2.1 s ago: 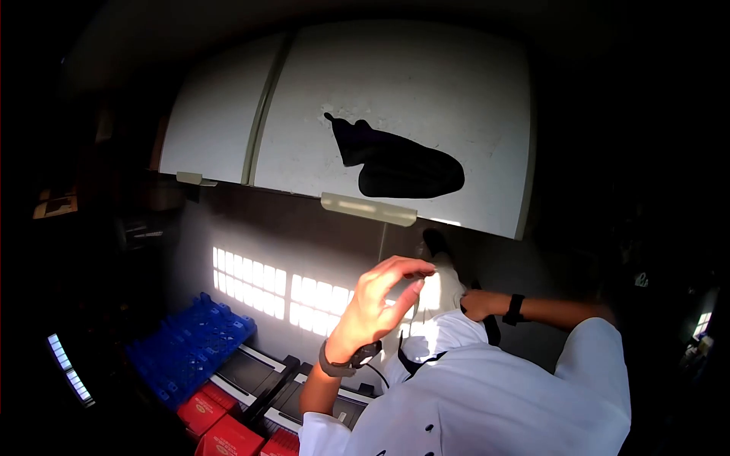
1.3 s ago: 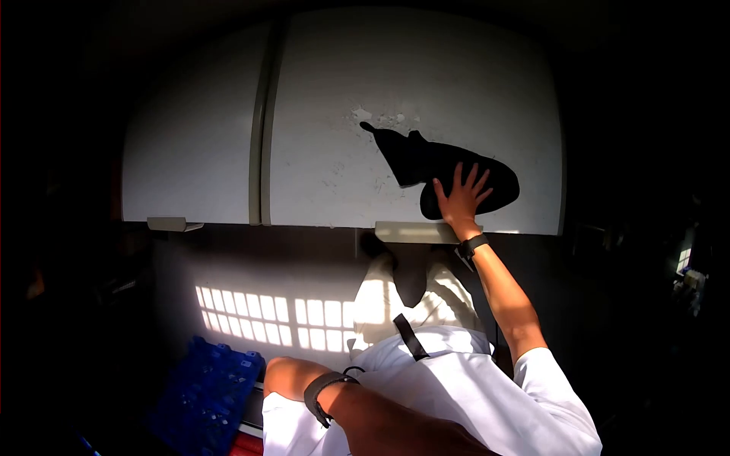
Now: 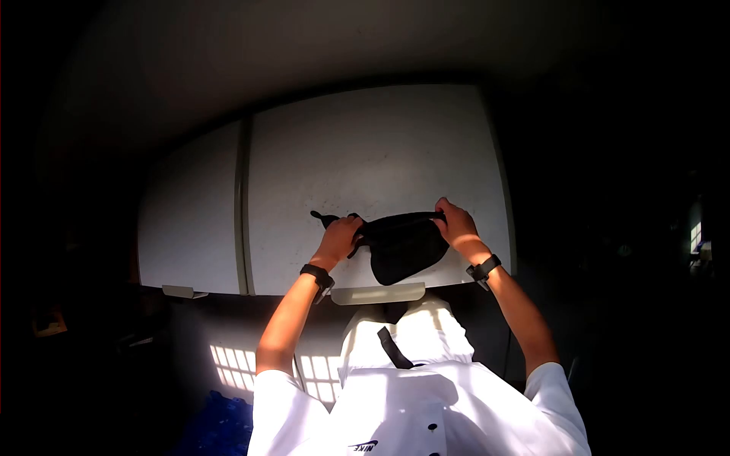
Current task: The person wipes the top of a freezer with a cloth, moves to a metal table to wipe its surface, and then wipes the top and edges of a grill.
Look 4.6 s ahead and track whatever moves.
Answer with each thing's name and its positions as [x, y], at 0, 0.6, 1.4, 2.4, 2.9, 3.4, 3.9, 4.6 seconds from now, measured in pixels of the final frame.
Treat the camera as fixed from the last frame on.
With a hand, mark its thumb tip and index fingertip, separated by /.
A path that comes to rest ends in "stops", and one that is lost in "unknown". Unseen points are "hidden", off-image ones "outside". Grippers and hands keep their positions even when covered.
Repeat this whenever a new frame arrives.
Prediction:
black cleaning cloth: [399, 239] [395, 207] [396, 211] [404, 207] [403, 199] [376, 297] [363, 341] [361, 346]
left hand: [359, 234]/[360, 223] [344, 253]/[344, 244] [378, 223]/[374, 197] [397, 220]/[401, 197] [398, 209]/[401, 184] [365, 315]/[373, 293] [352, 360]/[357, 340] [347, 362]/[352, 344]
right hand: [434, 217]/[439, 207] [468, 250]/[464, 236] [416, 213]/[414, 188] [410, 215]/[408, 194] [407, 209]/[406, 189] [382, 314]/[379, 295] [364, 361]/[361, 343] [360, 363]/[357, 344]

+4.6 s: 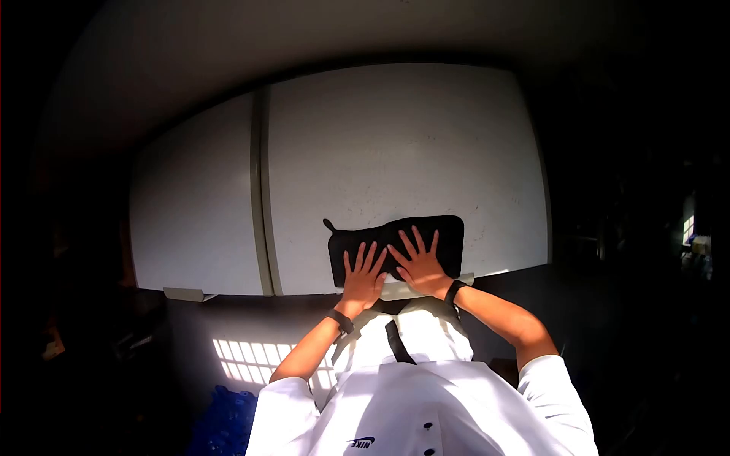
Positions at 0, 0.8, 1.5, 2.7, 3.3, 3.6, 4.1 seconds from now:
black cleaning cloth: [394, 246] [387, 174] [392, 243] [352, 145] [362, 112] [389, 145] [401, 261]
left hand: [385, 270]/[384, 246] [377, 183]/[380, 160] [378, 264]/[379, 239] [346, 146]/[338, 129] [353, 110]/[349, 92] [381, 147]/[378, 126] [395, 272]/[392, 248]
right hand: [398, 266]/[389, 243] [393, 188]/[384, 166] [406, 267]/[393, 248] [353, 148]/[344, 136] [364, 113]/[356, 100] [393, 152]/[384, 135] [407, 279]/[395, 259]

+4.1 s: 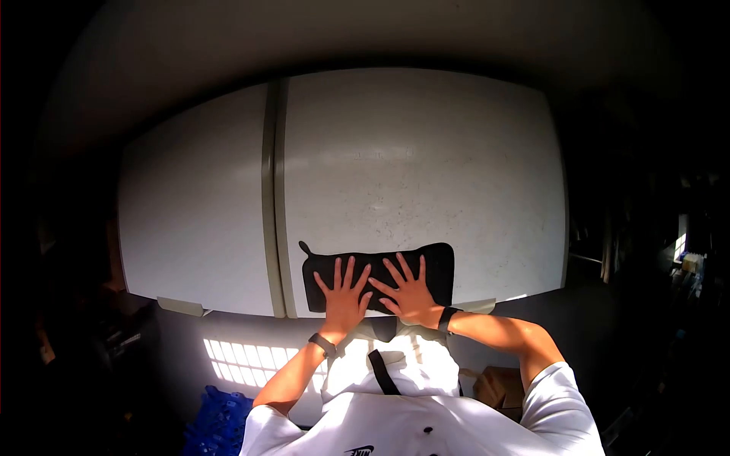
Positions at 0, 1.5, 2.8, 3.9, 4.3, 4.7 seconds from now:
black cleaning cloth: [376, 279] [390, 297] [362, 244] [255, 293] [355, 294] [355, 281]
left hand: [370, 290]/[368, 264] [387, 303]/[387, 276] [353, 247]/[352, 217] [267, 307]/[260, 287] [348, 302]/[347, 278] [350, 289]/[348, 262]
right hand: [382, 299]/[370, 277] [393, 311]/[387, 288] [364, 258]/[354, 232] [275, 313]/[264, 297] [357, 308]/[349, 290] [357, 293]/[349, 273]

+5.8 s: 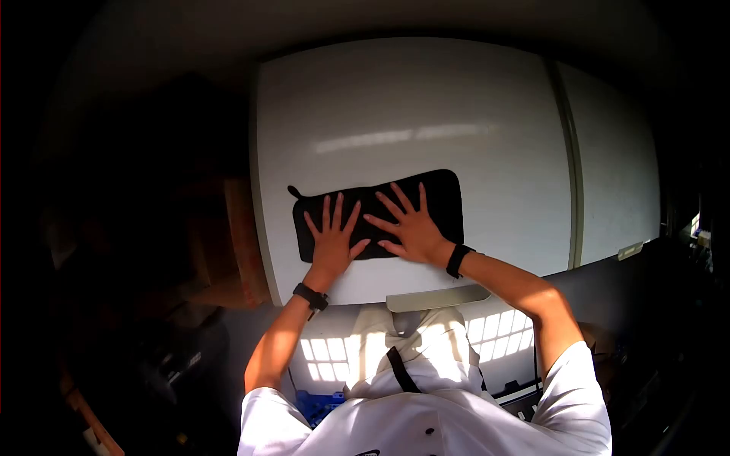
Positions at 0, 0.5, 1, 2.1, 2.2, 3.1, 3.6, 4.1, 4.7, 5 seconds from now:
black cleaning cloth: [375, 220] [337, 219] [315, 72] [481, 56] [482, 54] [489, 199] [505, 63] [497, 60] [397, 80] [410, 164]
left hand: [369, 236]/[358, 199] [333, 235]/[320, 199] [304, 80]/[299, 57] [466, 56]/[465, 37] [471, 57]/[468, 35] [485, 208]/[485, 172] [501, 66]/[495, 44] [493, 61]/[487, 41] [387, 86]/[379, 63] [399, 178]/[395, 145]
right hand: [381, 240]/[366, 213] [340, 237]/[324, 211] [311, 82]/[303, 61] [485, 62]/[479, 41] [487, 62]/[483, 41] [499, 213]/[493, 183] [507, 72]/[503, 50] [497, 65]/[494, 45] [400, 90]/[394, 66] [420, 198]/[409, 167]

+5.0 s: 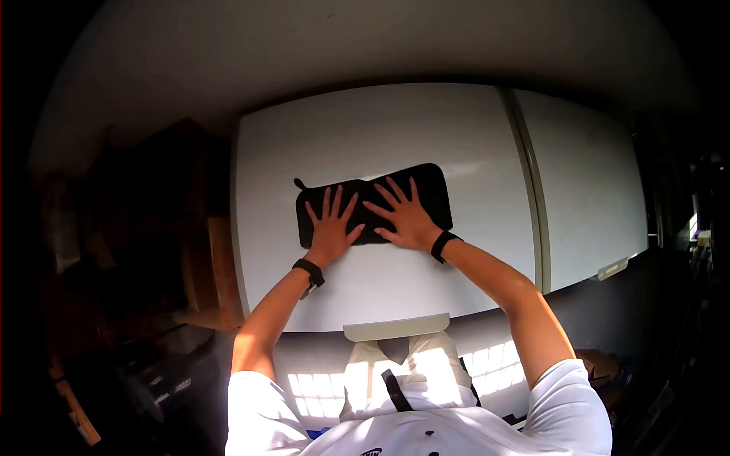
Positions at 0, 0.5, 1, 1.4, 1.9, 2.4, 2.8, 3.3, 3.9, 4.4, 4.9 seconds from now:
black cleaning cloth: [371, 210] [394, 244] [395, 223] [391, 208] [452, 315] [483, 356] [606, 339] [659, 299] [691, 238] [679, 201] [678, 199]
left hand: [362, 223]/[356, 191] [388, 259]/[384, 222] [387, 227]/[375, 197] [383, 213]/[368, 187] [441, 321]/[444, 297] [490, 351]/[492, 334] [602, 341]/[610, 326] [648, 291]/[659, 282] [689, 231]/[690, 229] [674, 219]/[675, 208] [677, 202]/[676, 190]
right hand: [380, 241]/[369, 213] [402, 266]/[393, 235] [396, 234]/[386, 205] [388, 220]/[381, 193] [451, 328]/[455, 311] [504, 356]/[505, 347] [605, 346]/[608, 339] [665, 307]/[666, 303] [693, 241]/[693, 236] [680, 210]/[681, 200] [679, 205]/[680, 193]

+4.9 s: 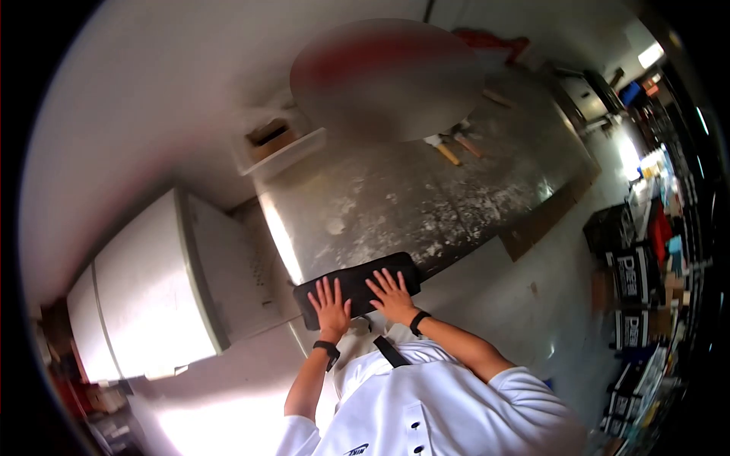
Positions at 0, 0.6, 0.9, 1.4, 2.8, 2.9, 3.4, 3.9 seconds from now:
black cleaning cloth: [356, 290] [357, 269] [356, 269] [385, 281] [339, 244] [351, 259] [372, 275] [329, 197]
left hand: [349, 297]/[335, 276] [344, 276]/[327, 257] [338, 275]/[315, 263] [378, 291]/[351, 279] [332, 250]/[310, 235] [344, 268]/[322, 252] [366, 282]/[348, 265] [324, 199]/[308, 183]
right hand: [371, 299]/[367, 276] [365, 278]/[362, 255] [361, 281]/[352, 257] [398, 295]/[386, 274] [346, 251]/[337, 234] [359, 270]/[349, 254] [375, 280]/[367, 266] [332, 200]/[326, 187]

